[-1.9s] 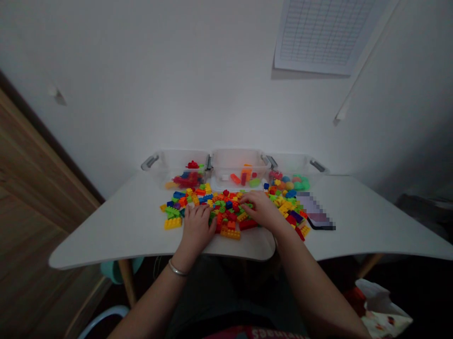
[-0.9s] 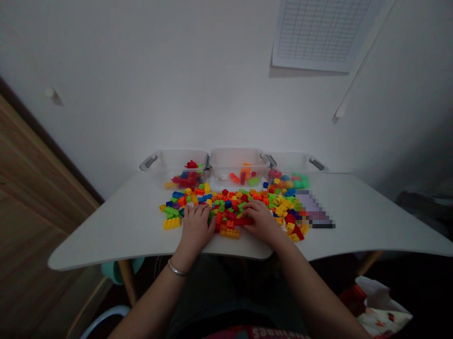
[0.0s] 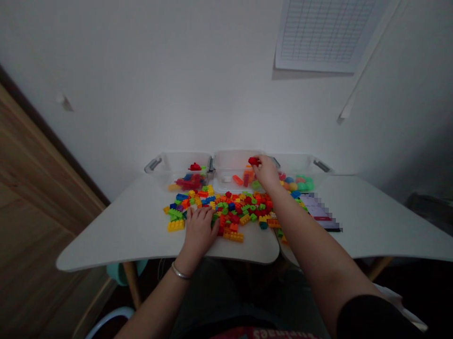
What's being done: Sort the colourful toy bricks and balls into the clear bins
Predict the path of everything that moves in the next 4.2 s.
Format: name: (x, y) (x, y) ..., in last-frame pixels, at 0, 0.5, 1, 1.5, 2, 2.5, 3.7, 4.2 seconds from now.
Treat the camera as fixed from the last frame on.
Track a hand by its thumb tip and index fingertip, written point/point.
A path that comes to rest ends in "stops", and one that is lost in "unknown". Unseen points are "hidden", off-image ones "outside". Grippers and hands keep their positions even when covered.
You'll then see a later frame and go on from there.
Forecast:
long red toy brick: (254, 161) (249, 173) (244, 186) stops
left hand: (217, 218)/(217, 212) (218, 219)/(217, 211) (217, 218)/(217, 211) (218, 218)/(216, 211) (218, 218)/(216, 211) (218, 218)/(216, 211) (218, 218)/(217, 211) (226, 220)/(228, 206)
right hand: (254, 164)/(251, 160) (246, 164)/(251, 171) (252, 163)/(249, 163) (240, 200)/(235, 194) (239, 217)/(234, 214) (242, 222)/(238, 215) (251, 212)/(248, 208) (241, 216)/(235, 211)

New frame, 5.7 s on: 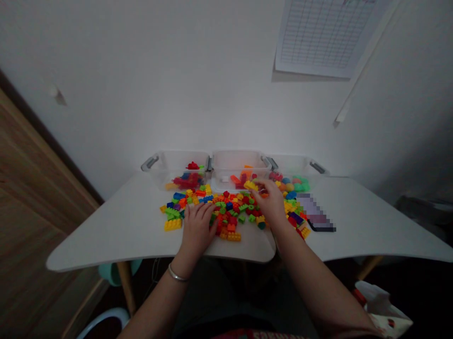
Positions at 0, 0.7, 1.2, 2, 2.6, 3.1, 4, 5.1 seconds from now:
orange toy brick: hidden hidden hidden hidden (255, 199) (263, 177) (245, 176) (245, 177)
right hand: (251, 188)/(252, 183) (248, 167)/(246, 169) (252, 166)/(247, 163) (257, 204)/(252, 194) (257, 203)/(253, 199) (263, 179)/(261, 172) (246, 166)/(249, 171) (247, 209)/(245, 199)

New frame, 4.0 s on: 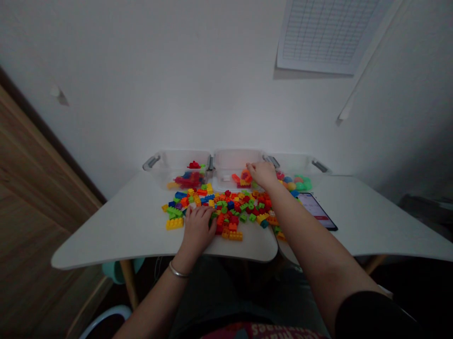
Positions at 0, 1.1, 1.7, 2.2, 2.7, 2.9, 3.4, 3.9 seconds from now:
small red toy brick: hidden hidden hidden hidden (247, 199) (262, 177) (249, 170) hidden
right hand: (247, 164)/(251, 170) (249, 208)/(246, 198) (249, 205)/(247, 205) (245, 206)/(241, 201) (247, 199)/(243, 197) (258, 177)/(253, 176) (250, 167)/(249, 170) (258, 161)/(250, 161)

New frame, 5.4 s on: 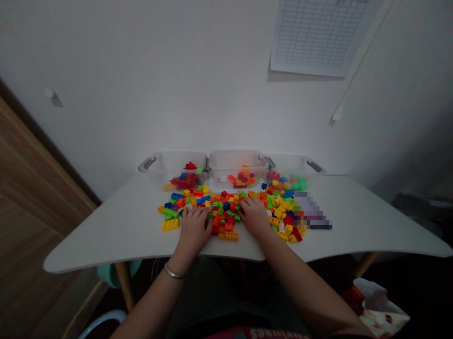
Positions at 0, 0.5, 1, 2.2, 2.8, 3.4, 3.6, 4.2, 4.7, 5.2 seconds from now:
lime green toy brick: hidden hidden (242, 206) (252, 161) hidden hidden hidden hidden hidden hidden
lime green toy brick: hidden hidden hidden (244, 214) (244, 214) (244, 214) (244, 214) (244, 214) (243, 213) (249, 195)
right hand: (240, 212)/(238, 206) (240, 209)/(236, 205) (243, 207)/(241, 206) (250, 162)/(246, 156) (244, 166)/(247, 172) (253, 162)/(247, 162) (254, 177)/(248, 176) (245, 217)/(240, 210) (245, 215)/(238, 210) (249, 197)/(243, 191)

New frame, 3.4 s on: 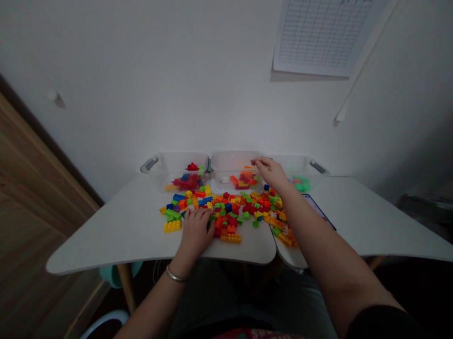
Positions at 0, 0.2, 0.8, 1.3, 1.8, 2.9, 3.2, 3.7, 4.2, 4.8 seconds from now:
lime green toy brick: (246, 216) (246, 216) (246, 216) (246, 214) (252, 196) (224, 182) stops
right hand: (256, 163)/(250, 163) (257, 178)/(251, 177) (248, 219)/(242, 211) (248, 217)/(240, 212) (252, 198)/(246, 192) (246, 166)/(249, 172) (248, 167)/(244, 168) (246, 197)/(240, 195) (245, 212)/(239, 208) (245, 212)/(240, 209)

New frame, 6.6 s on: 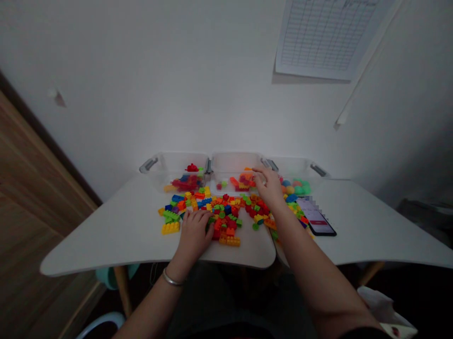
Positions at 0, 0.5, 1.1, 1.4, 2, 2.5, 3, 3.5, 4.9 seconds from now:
red toy brick: hidden (254, 211) (250, 211) (248, 211) (284, 175) (282, 172) (276, 172) hidden (276, 179)
small red toy piece: hidden hidden hidden hidden hidden hidden hidden (271, 186) (291, 172)
right hand: (256, 176)/(251, 171) (255, 214)/(254, 207) (251, 213)/(249, 210) (249, 213)/(247, 211) (278, 178)/(279, 174) (280, 175)/(277, 171) (276, 175)/(279, 170) (268, 186)/(265, 181) (289, 172)/(290, 171)

